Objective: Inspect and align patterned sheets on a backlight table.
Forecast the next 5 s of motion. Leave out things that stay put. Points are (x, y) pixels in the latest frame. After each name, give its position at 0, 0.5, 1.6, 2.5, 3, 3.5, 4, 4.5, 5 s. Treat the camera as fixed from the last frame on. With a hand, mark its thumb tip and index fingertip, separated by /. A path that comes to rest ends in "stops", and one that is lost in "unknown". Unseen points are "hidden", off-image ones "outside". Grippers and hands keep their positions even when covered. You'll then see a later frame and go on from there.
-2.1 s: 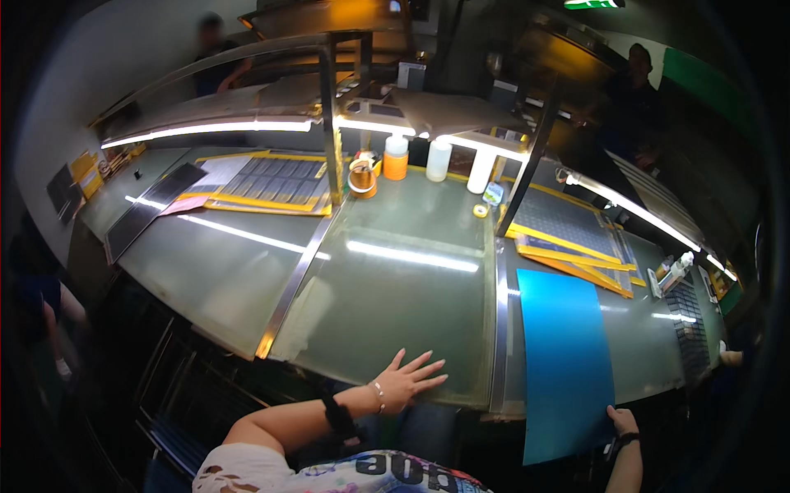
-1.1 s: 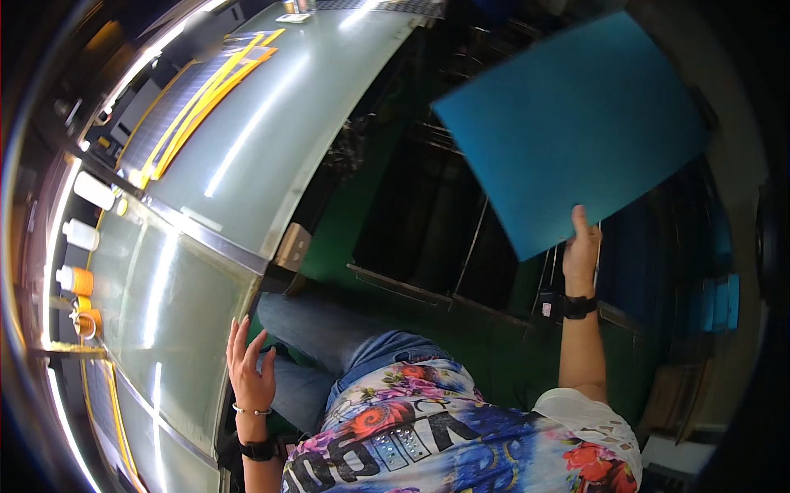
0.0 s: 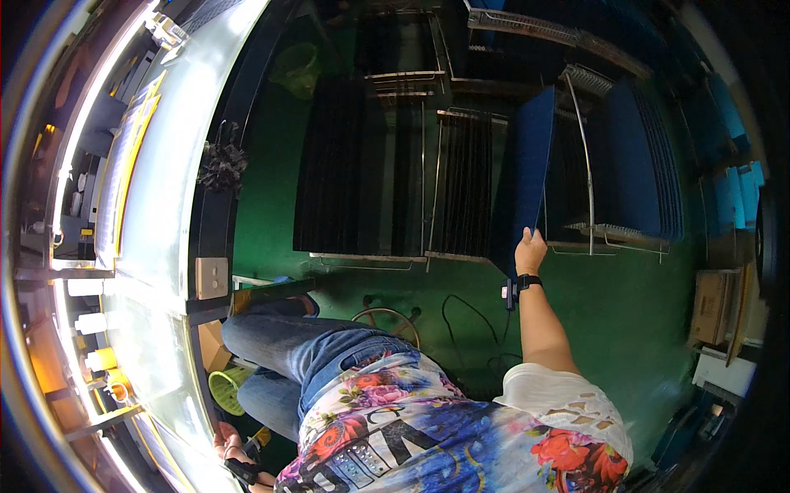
plain blue panel: (527, 179) (517, 166) hidden hidden hidden hidden hidden hidden hidden
white copper-edged panel: hidden hidden hidden (106, 451) (127, 476) (218, 481) outside stops
clear film with fine dot pattern: hidden hidden hidden (106, 451) (127, 476) (218, 481) outside stops
left hand: (213, 434)/(212, 423) (207, 429)/(208, 420) (239, 412)/(236, 411) (416, 477)/(420, 471) (357, 489)/(356, 485) (374, 489)/(387, 487) outside (379, 492)/(389, 491) outside
right hand: (527, 226)/(529, 232) (517, 219)/(519, 223) (408, 71)/(395, 52) (108, 441)/(97, 428) (100, 422)/(101, 436) (174, 419)/(184, 438) outside (320, 467)/(318, 468) (372, 485)/outside

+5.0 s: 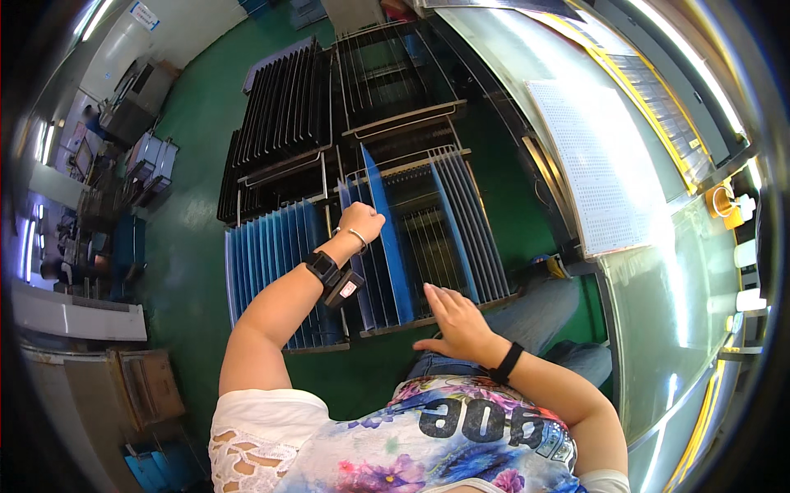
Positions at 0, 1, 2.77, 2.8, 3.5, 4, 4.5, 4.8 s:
white copper-edged panel: (599, 165) (599, 165) (599, 165) (599, 165) (599, 165) (626, 171) (621, 192) (619, 196)
white copper-edged panel: (388, 237) (397, 242) (459, 184) (472, 186) (643, 354) (654, 360) stops
clear film with fine dot pattern: (599, 165) (599, 165) (599, 165) (599, 165) (599, 165) (637, 174) (652, 197) (662, 207)
left hand: (379, 216)/(373, 224) (404, 236)/(392, 248) (376, 195)/(406, 197) (386, 187)/(424, 189) (612, 363)/(603, 375) (578, 221)/(565, 241) (543, 217)/(562, 251) (526, 204)/(560, 253)
right hand: (419, 344)/(432, 284) (423, 328)/(424, 304) (549, 205)/(553, 232) (569, 218)/(570, 242) (622, 448)/(624, 433) (654, 453)/(660, 450) (551, 288)/(564, 270) (554, 293)/(557, 279)

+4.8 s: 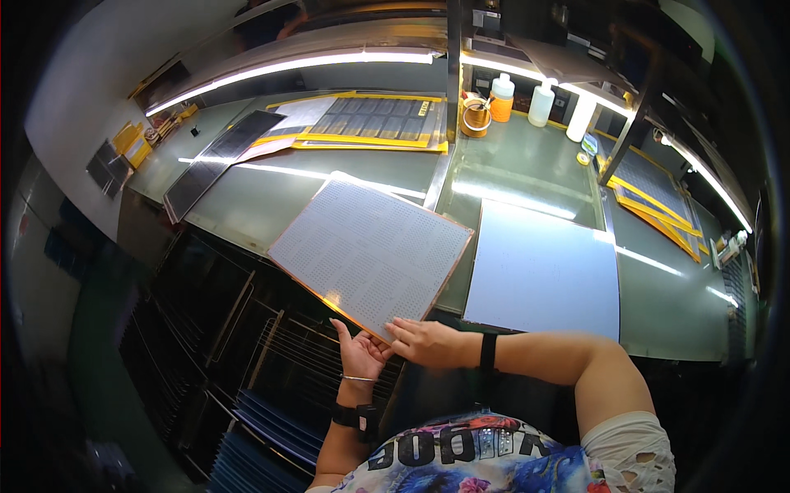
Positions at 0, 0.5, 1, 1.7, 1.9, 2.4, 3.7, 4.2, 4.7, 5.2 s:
white copper-edged panel: (370, 253) (353, 257) (367, 249) (381, 232) stops
clear film with fine dot pattern: (370, 253) (389, 189) (578, 231) (650, 250) (643, 254) (632, 233) (617, 225) (618, 226) (628, 241) (633, 261)
left hand: (329, 322)/(386, 321) (349, 300)/(357, 298) (294, 262)/(325, 251) (462, 256)/(464, 251) (460, 260)/(462, 256) (466, 222)/(457, 216) (470, 210)/(469, 202) (474, 217)/(469, 208) (471, 225)/(468, 207) (466, 228)/(462, 204)
right hand: (408, 349)/(400, 340) (403, 217)/(396, 219) (648, 266)/(648, 261) (613, 347)/(616, 349) (613, 351)/(617, 353) (612, 351)/(620, 353) (612, 353)/(619, 355) (612, 356)/(620, 349) (596, 273)/(605, 245) (591, 271)/(598, 238)

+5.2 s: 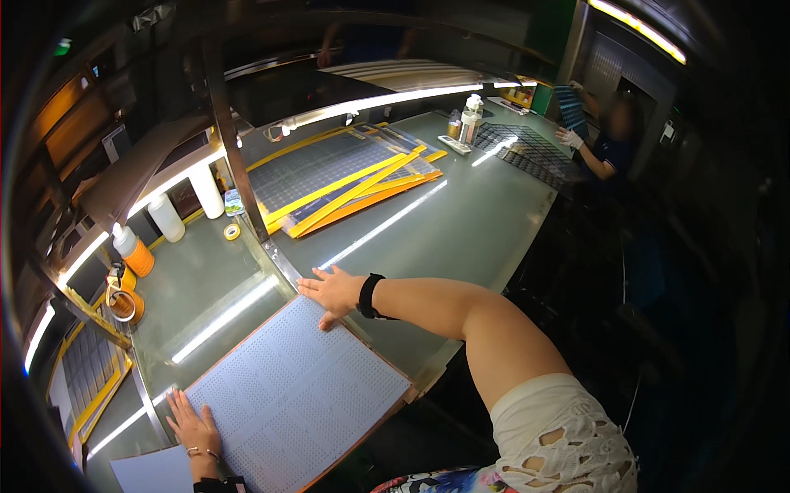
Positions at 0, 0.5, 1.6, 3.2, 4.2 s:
white copper-edged panel: (153, 473) (153, 473) (153, 473) outside outside
white copper-edged panel: (294, 397) (294, 397) (310, 424) hidden hidden
clear film with fine dot pattern: (294, 397) (288, 397) (309, 429) hidden hidden
right hand: (325, 328)/(305, 289) (409, 400)/(387, 368) (434, 404)/(412, 399) (180, 472)/(180, 462) outside

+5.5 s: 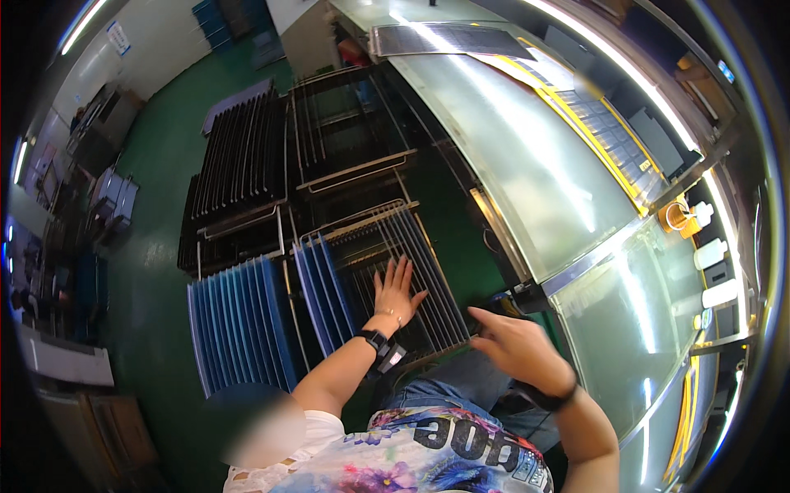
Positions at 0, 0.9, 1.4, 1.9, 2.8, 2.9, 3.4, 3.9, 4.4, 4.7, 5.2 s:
plain blue panel: hidden hidden outside outside (640, 480) stops
clear film with black circuit pattern: hidden hidden outside (636, 461) (647, 426) stops
plain blue panel: hidden hidden hidden hidden outside outside outside hidden outside (652, 461) (625, 330)
left hand: (423, 294)/(408, 263) (416, 254)/(402, 227) (571, 280)/(594, 251) (552, 390)/(565, 385) (546, 397)/(541, 401) (542, 406)/(537, 409) (553, 431)/(548, 430) (597, 347)/(588, 356) (568, 363)/(557, 376) (628, 391)/(620, 391) (569, 439)/(573, 437)

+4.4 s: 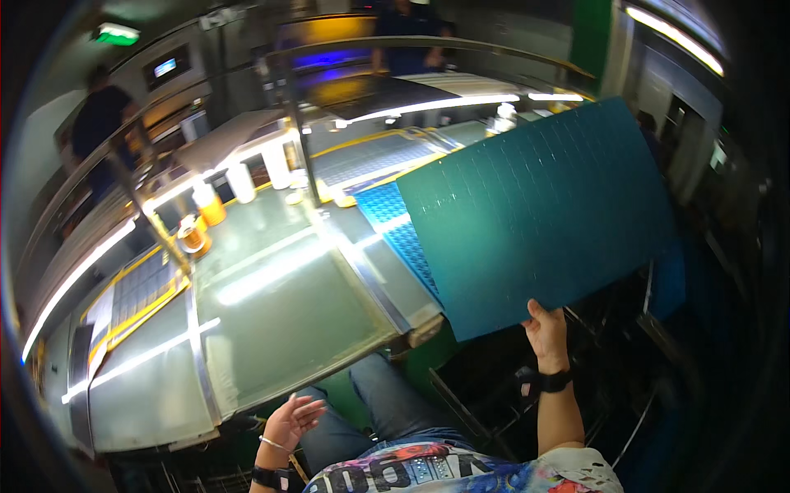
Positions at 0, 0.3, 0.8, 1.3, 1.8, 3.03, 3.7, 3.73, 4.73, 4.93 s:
clear film with black circuit pattern: (395, 234) (395, 234) (395, 234) (395, 234) (395, 234) (395, 234) (445, 257) (446, 256) (365, 285) (339, 336)
plain blue panel: (533, 219) (430, 219) (280, 309) (307, 334) (306, 333) (306, 340) stops
left hand: (289, 392)/(309, 395) (294, 340)/(311, 333) (336, 409)/(345, 395) (302, 397)/(303, 359) (297, 401)/(294, 357) (447, 328)/(437, 336) (461, 326)/(466, 336) (461, 326)/(465, 337) (207, 316)/(244, 299) (226, 339)/(229, 337)
right hand: (534, 301)/(537, 288) (439, 311)/(442, 306) (350, 320)/(329, 301) (432, 331)/(436, 296) (459, 325)/(460, 306) (502, 291)/(514, 269) (534, 269)/(543, 267) (536, 266)/(544, 267) (477, 221)/(478, 227) (415, 236)/(414, 240)

